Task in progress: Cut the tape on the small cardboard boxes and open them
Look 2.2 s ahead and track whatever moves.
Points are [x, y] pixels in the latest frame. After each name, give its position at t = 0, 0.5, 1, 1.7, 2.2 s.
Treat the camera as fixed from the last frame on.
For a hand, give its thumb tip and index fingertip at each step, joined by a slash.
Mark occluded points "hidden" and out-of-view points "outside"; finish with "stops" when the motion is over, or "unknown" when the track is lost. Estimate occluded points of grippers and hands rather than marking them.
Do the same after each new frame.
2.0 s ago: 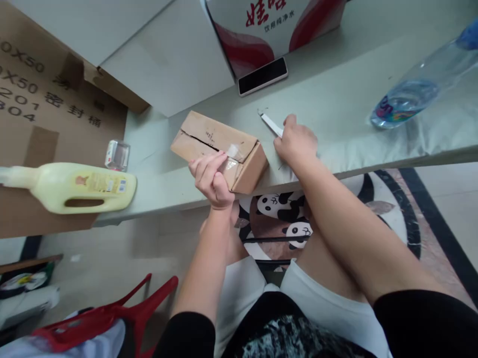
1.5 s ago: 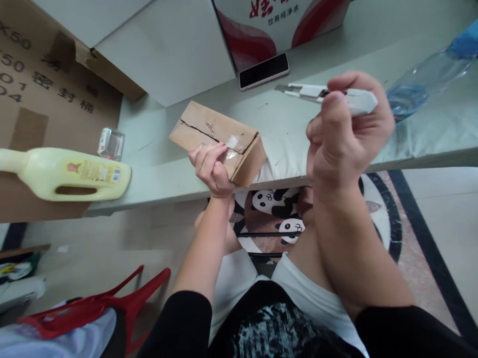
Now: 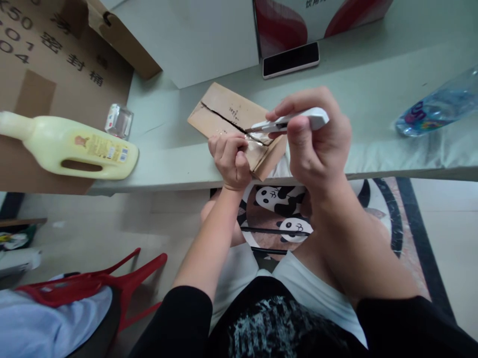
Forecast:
small brown cardboard box: [237, 127] [237, 125] [239, 127] [214, 151] [222, 136]
white utility knife: [288, 123] [288, 125] [403, 69] [287, 125] [289, 135]
left hand: [240, 153]/[249, 152] [241, 153]/[249, 151] [237, 157]/[245, 153] [181, 183]/[192, 180] [194, 176]/[187, 169]

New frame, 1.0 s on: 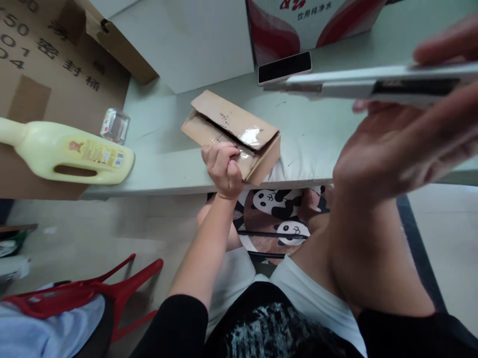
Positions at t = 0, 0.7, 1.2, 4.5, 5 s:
small brown cardboard box: [233, 134] [209, 157] [217, 142] hidden hidden
white utility knife: [381, 85] [281, 131] [282, 141] stops
left hand: [231, 163]/[239, 159] [176, 189]/[187, 186] [189, 182]/[182, 175] [199, 130]/[206, 135] [205, 123]/[212, 129]

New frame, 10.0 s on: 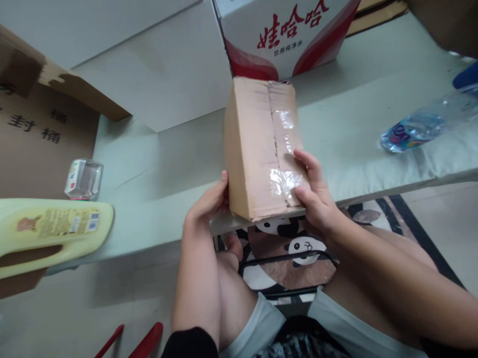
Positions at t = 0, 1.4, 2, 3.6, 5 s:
white utility knife: hidden [318, 171] [303, 230] [351, 172] hidden
small cardboard box with serrated flaps: [263, 149] [231, 186] [238, 183] [247, 182] [255, 170]
right hand: [293, 188]/[289, 153] [310, 190]/[313, 164] [296, 231]/[290, 234] [315, 185]/[316, 162] [300, 209]/[294, 162]

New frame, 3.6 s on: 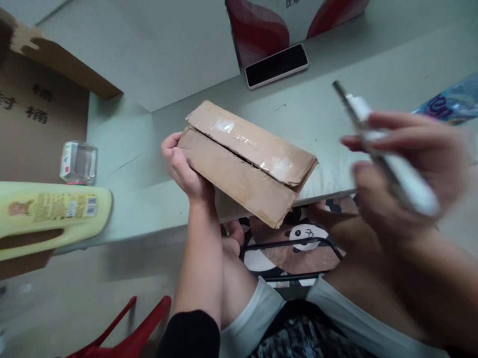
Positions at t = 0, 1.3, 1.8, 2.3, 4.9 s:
small cardboard box with serrated flaps: [246, 162] [256, 148] [265, 136] [260, 129] [271, 172]
right hand: [329, 170]/[333, 142] [309, 198]/[304, 143] [282, 188]/[290, 167] [287, 177]/[300, 149] [321, 153]/[323, 126]

